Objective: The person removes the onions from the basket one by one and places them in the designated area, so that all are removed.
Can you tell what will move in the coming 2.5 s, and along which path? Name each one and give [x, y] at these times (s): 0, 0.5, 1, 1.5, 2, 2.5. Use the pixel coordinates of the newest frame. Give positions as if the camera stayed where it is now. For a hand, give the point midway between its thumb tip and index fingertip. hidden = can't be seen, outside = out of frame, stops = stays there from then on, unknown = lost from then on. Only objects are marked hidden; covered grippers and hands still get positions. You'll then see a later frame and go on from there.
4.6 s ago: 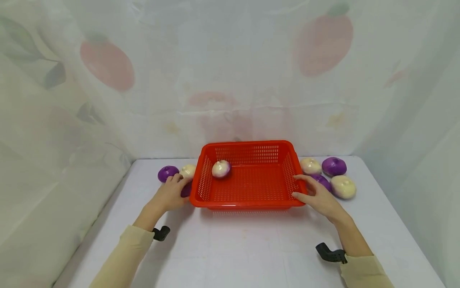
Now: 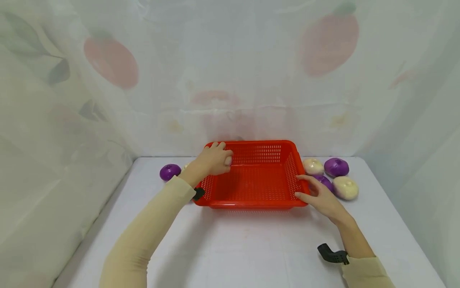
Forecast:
white and purple onion: [224, 161] [217, 160] [195, 165] [176, 172] [167, 186] [167, 191]
left hand: [225, 163] [218, 163] [196, 165] [176, 172] [167, 186] [169, 189]

